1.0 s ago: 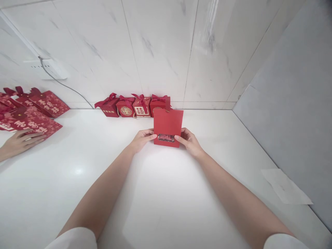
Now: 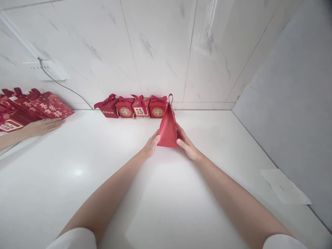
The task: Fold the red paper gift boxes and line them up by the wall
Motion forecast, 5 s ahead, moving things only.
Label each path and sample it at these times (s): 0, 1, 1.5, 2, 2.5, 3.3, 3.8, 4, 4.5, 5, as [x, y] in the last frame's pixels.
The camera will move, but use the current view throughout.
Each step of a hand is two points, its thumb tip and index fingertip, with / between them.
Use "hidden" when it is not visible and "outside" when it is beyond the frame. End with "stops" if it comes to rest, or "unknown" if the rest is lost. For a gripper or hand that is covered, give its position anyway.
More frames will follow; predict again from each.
red gift box with clear window: [168, 129] [168, 132] [170, 131] [175, 128] [171, 126] [160, 119] [161, 128] [162, 129] [163, 129] [169, 128]
left hand: [161, 134]/[168, 128] [164, 137]/[161, 122] [161, 137]/[157, 143] [171, 146]/[171, 127] [169, 145]/[161, 122] [143, 128]/[160, 123] [147, 127]/[155, 122] [148, 127]/[156, 122] [148, 127]/[157, 122] [161, 134]/[154, 119]
right hand: [176, 139]/[176, 123] [165, 152]/[180, 122] [166, 150]/[183, 121] [180, 133]/[177, 123] [181, 130]/[178, 134] [178, 133]/[175, 125] [175, 135]/[176, 135] [174, 135]/[175, 130] [175, 135]/[173, 130] [174, 136]/[171, 134]

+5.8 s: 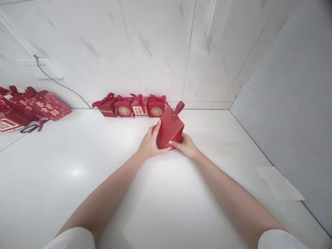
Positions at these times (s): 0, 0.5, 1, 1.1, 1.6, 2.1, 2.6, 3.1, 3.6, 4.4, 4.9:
red gift box with clear window: [170, 129] [172, 130] [163, 129] [162, 129] [164, 122] [170, 129] [170, 129] [169, 129] [168, 129] [168, 130] [172, 131]
left hand: [169, 149]/[159, 121] [169, 152]/[161, 122] [157, 135]/[160, 126] [155, 133]/[162, 129] [156, 131]/[158, 128] [161, 137]/[160, 138] [161, 137]/[159, 140] [161, 140]/[159, 143] [161, 139]/[158, 145] [162, 145]/[157, 150] [162, 141]/[160, 139]
right hand: [169, 142]/[169, 135] [170, 143]/[167, 138] [172, 138]/[174, 147] [172, 138]/[174, 147] [175, 133]/[180, 131] [168, 141]/[176, 146] [171, 140]/[177, 145] [171, 140]/[177, 146] [171, 140]/[176, 146] [169, 141]/[178, 145] [170, 144]/[179, 150]

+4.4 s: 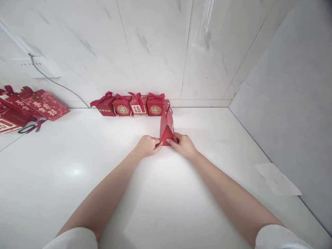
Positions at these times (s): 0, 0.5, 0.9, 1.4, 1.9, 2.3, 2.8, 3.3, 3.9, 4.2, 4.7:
red gift box with clear window: [167, 128] [171, 129] [161, 121] [165, 123] [163, 124] [162, 122] [160, 122] [161, 124] [163, 125] [162, 124] [184, 116]
left hand: [162, 143]/[157, 149] [162, 140]/[159, 138] [156, 128]/[154, 124] [155, 127]/[169, 129] [152, 125]/[166, 128] [157, 129]/[164, 127] [151, 125]/[155, 119] [147, 124]/[154, 123] [147, 129]/[148, 117] [147, 129]/[150, 119] [143, 123]/[149, 122]
right hand: [168, 139]/[178, 143] [169, 142]/[178, 148] [173, 136]/[174, 135] [164, 144]/[170, 122] [166, 143]/[164, 128] [166, 143]/[179, 119] [169, 135]/[175, 127] [171, 134]/[177, 123] [176, 133]/[173, 128] [178, 133]/[174, 130] [190, 123]/[184, 121]

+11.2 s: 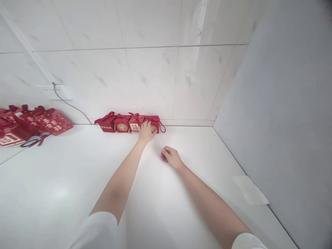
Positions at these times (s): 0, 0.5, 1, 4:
red box with gold emblem, ribbon and cord handles: [153, 125] [164, 134] [166, 134] [166, 167]
left hand: [156, 131]/[152, 121] [158, 142]/[154, 136] [167, 150]/[160, 137] unknown
right hand: [162, 149]/[163, 155] [180, 141]/[181, 138] [170, 145]/[173, 133] unknown

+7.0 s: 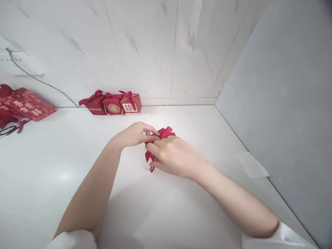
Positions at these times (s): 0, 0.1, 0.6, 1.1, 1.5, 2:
red box with gold emblem, ribbon and cord handles: [161, 142] [163, 142] [161, 144] [159, 154] stops
left hand: [158, 138]/[160, 138] [158, 139]/[160, 140] [156, 143]/[155, 145] [160, 138]/[156, 144] [155, 128]/[163, 123] [159, 154]/[150, 152]
right hand: [157, 154]/[154, 153] [156, 155]/[151, 155] [153, 156]/[149, 161] [205, 144]/[187, 132] [163, 145]/[163, 137] [194, 132]/[189, 132]

